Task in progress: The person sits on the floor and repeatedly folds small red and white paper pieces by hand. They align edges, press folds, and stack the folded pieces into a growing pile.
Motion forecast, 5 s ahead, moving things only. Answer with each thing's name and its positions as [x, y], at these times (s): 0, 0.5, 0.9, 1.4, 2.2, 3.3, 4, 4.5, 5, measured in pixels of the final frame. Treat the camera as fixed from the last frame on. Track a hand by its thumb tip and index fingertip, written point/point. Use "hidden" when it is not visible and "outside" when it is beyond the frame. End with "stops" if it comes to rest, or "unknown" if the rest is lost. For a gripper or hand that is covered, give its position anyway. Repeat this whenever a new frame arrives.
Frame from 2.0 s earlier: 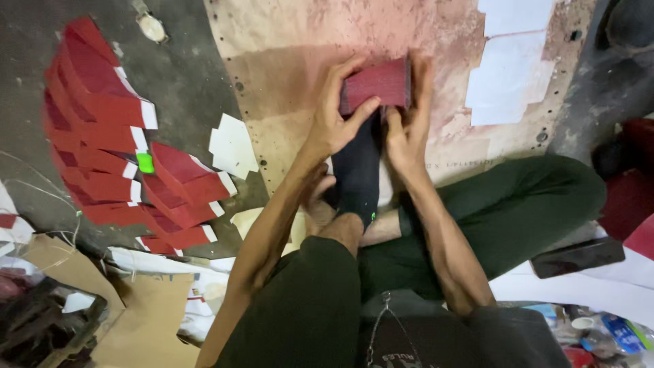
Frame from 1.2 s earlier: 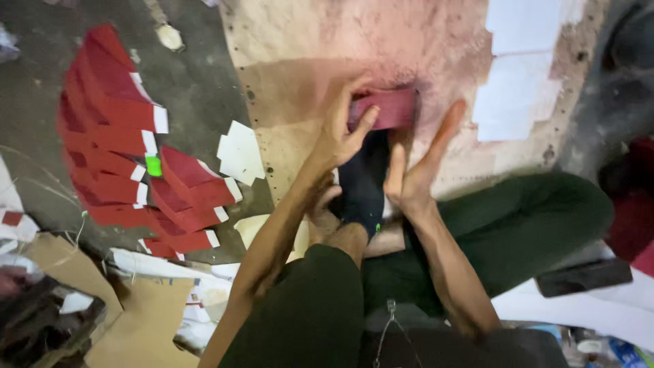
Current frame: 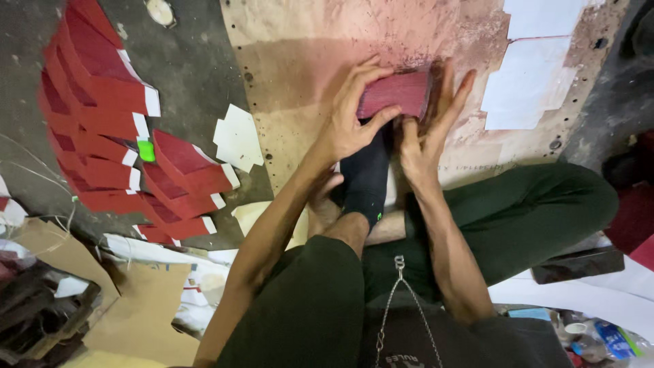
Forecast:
stack of red and white paper pieces: [393, 95] [395, 105] [393, 111] [389, 105] [398, 114] [387, 121] [395, 119] [403, 41] [425, 19]
left hand: [400, 110]/[389, 73] [390, 92]/[391, 79] [387, 121]/[387, 95] [385, 124]/[391, 95] [394, 113]/[401, 91] [389, 115]/[397, 102] [392, 112]/[397, 91] [362, 73]/[375, 31] [363, 61]/[388, 25]
right hand: [405, 118]/[465, 78] [397, 124]/[429, 82] [401, 119]/[414, 85] [412, 124]/[423, 84] [414, 107]/[426, 83] [408, 102]/[412, 75] [421, 97]/[423, 68] [393, 74]/[433, 22] [457, 15]/outside

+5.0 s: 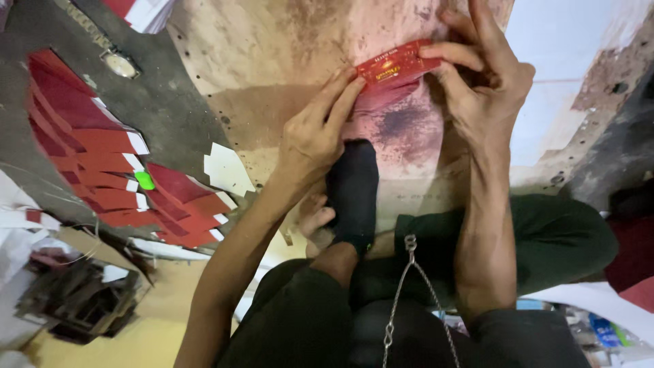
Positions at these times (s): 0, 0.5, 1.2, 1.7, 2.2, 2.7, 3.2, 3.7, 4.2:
stack of red and white paper pieces: [396, 72] [506, 29] [482, 28] [477, 36] [469, 38] [476, 34] [465, 43] stops
left hand: [335, 112]/[356, 79] [467, 51]/[489, 8] [442, 49]/outside [414, 83]/[453, 36] [420, 81]/[451, 48] [404, 67]/[426, 15] [402, 72]/[413, 47] [398, 51]/[396, 15] [382, 70]/[397, 47]
right hand: [435, 62]/[485, 0] [444, 74]/[502, 15] [424, 83]/[511, 19] [444, 75]/[539, 28] [454, 70]/[601, 28] [437, 68]/[448, 70] stops

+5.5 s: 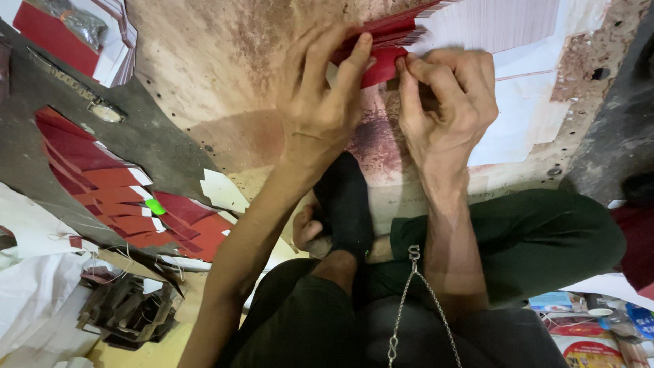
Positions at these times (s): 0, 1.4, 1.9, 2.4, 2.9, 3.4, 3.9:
stack of red and white paper pieces: [437, 33] [436, 36] [442, 32] [463, 23] [466, 15] [454, 21] [438, 23]
left hand: [359, 57]/[365, 32] [370, 45]/[360, 13] [382, 50]/[380, 5] [394, 49]/[403, 14] [396, 53]/[406, 22] [413, 15]/outside [374, 63]/[410, 19]
right hand: [403, 62]/[411, 65] [405, 63]/[414, 68] [405, 63]/[415, 61] [406, 60]/[413, 52] [408, 68]/[415, 63] [402, 55]/[412, 55] [405, 58]/[418, 52]

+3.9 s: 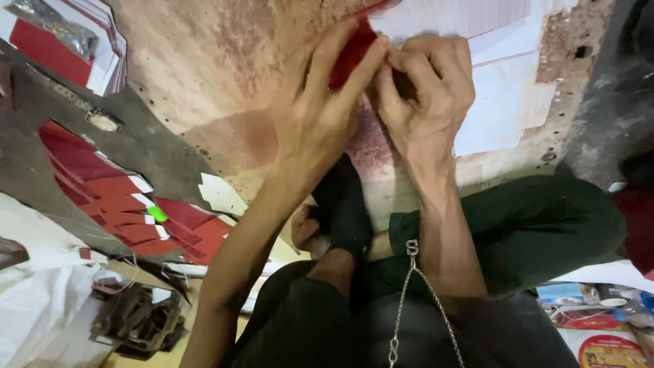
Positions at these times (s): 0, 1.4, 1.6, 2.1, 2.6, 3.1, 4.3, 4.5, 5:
stack of red and white paper pieces: [414, 22] [396, 22] stops
round dark pressing stone: [642, 37] outside [494, 18] [441, 10] outside outside [517, 6] outside [505, 38]
left hand: [354, 65]/[383, 20] [376, 73]/outside [390, 69]/outside [389, 79]/[352, 7] [390, 81]/[358, 10] [380, 76]/outside [380, 64]/outside [388, 76]/[350, 4] [361, 60]/[414, 19]
right hand: [384, 59]/[396, 52] outside [473, 38]/outside [428, 59]/outside [574, 10]/outside outside [496, 6]/outside [538, 16]/outside [476, 37]/outside

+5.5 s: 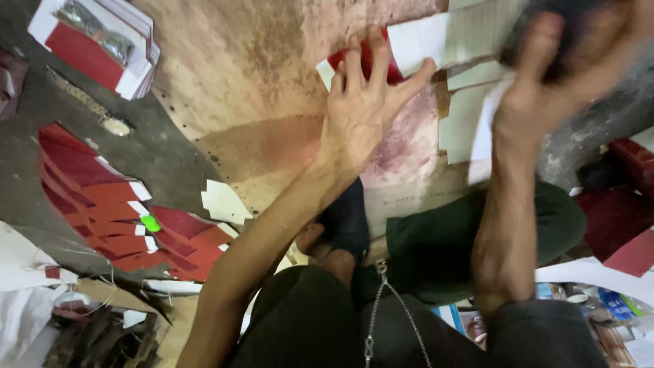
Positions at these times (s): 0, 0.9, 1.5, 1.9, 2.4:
stack of red and white paper pieces: [411, 47] [421, 68] outside outside outside
small stack of red and white paper pieces: hidden hidden [431, 71] [468, 29] [469, 52]
round dark pressing stone: [562, 36] outside stops
left hand: [375, 85]/[429, 53] [376, 81]/[382, 36] [336, 31]/outside [435, 50]/outside [426, 55]/[450, 11]
right hand: [491, 40]/outside [574, 28]/outside [432, 106]/[522, 14] [484, 82]/[532, 6] [575, 58]/[594, 39]

